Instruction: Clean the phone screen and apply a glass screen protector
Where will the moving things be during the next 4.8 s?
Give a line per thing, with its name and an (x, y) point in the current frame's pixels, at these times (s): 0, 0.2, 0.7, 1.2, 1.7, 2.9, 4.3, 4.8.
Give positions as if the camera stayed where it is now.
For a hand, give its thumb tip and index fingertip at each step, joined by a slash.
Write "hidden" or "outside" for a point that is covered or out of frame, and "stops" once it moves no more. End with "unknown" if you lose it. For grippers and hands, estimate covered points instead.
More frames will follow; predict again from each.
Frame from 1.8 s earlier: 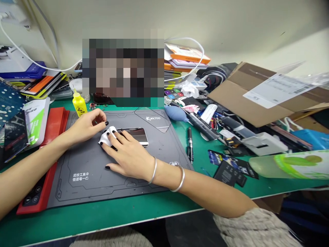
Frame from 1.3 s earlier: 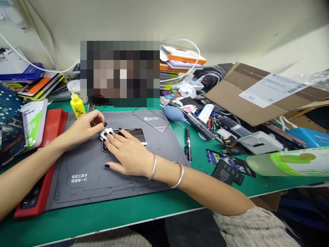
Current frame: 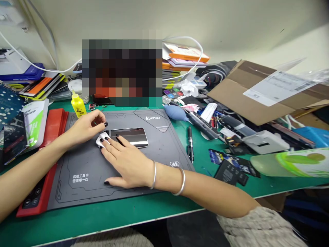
small white cleaning wipe: (102, 140) (108, 130) (104, 139) (106, 135) (109, 135) (105, 137) (107, 131) (104, 135)
right hand: (105, 178)/(103, 147) (107, 167)/(106, 139) (106, 172)/(101, 149) (105, 172)/(105, 144) (105, 174)/(107, 144) (104, 173)/(104, 145) (106, 165)/(105, 140) (105, 169)/(104, 143)

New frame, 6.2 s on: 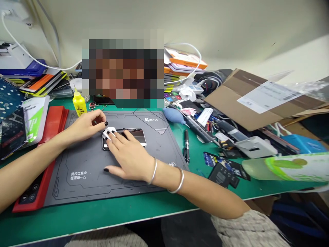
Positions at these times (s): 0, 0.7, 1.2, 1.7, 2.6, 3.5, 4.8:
small white cleaning wipe: (109, 133) (111, 132) (115, 138) (118, 135) (137, 132) (140, 132) (133, 132)
right hand: (103, 169)/(106, 141) (102, 169)/(108, 141) (100, 178)/(110, 144) (103, 171)/(114, 141) (119, 153)/(134, 146) (122, 151)/(137, 147) (122, 162)/(130, 145)

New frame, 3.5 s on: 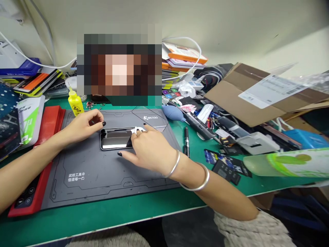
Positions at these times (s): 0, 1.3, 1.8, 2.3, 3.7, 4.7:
small white cleaning wipe: (138, 131) (131, 131) (125, 135) (102, 140) (103, 134) (101, 141)
right hand: (121, 151)/(135, 146) (120, 163)/(129, 145) (114, 167)/(121, 145) (109, 166)/(104, 145) (105, 167)/(102, 146) (106, 170)/(102, 147)

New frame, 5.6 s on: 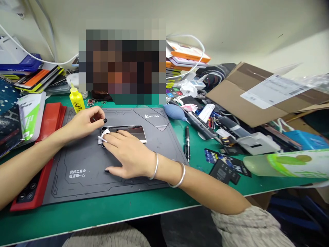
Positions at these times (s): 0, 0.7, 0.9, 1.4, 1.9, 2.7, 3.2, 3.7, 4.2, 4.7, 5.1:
small white cleaning wipe: (104, 136) (105, 134) (106, 130) (103, 135) (104, 133) (101, 139) (100, 141) (105, 132) (103, 136) stops
right hand: (106, 167)/(102, 143) (107, 165)/(103, 141) (107, 165)/(104, 140) (104, 165)/(101, 142) (104, 165)/(101, 141) (102, 171)/(100, 151) (102, 170)/(100, 150) (106, 165)/(102, 144) stops

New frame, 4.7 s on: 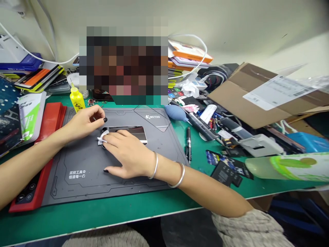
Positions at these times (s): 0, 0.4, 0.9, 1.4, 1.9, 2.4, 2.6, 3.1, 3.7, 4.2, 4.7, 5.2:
small white cleaning wipe: (103, 138) (103, 136) (103, 137) (106, 131) (104, 138) (105, 132) (103, 138) (106, 127) (102, 130) (103, 128) stops
right hand: (105, 166)/(103, 144) (105, 166)/(103, 144) (105, 167)/(103, 146) (107, 164)/(104, 141) (106, 169)/(104, 143) (108, 165)/(104, 140) (107, 168)/(102, 142) (108, 161)/(103, 138) (105, 161)/(101, 137) (104, 159)/(101, 137) (101, 159)/(100, 135) (102, 156)/(100, 132)

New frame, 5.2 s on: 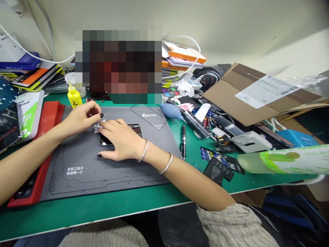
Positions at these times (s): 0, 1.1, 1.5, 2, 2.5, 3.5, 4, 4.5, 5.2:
small white cleaning wipe: (99, 126) (112, 128) (109, 128) (119, 124) (121, 123) (123, 137) (118, 129) (132, 129) (131, 131)
right hand: (99, 154)/(97, 131) (115, 159)/(108, 138) (114, 158)/(107, 138) (123, 147)/(117, 130) (123, 146)/(119, 132) (121, 166)/(125, 150) (118, 160)/(116, 136) (117, 162)/(126, 136) (116, 163)/(126, 138)

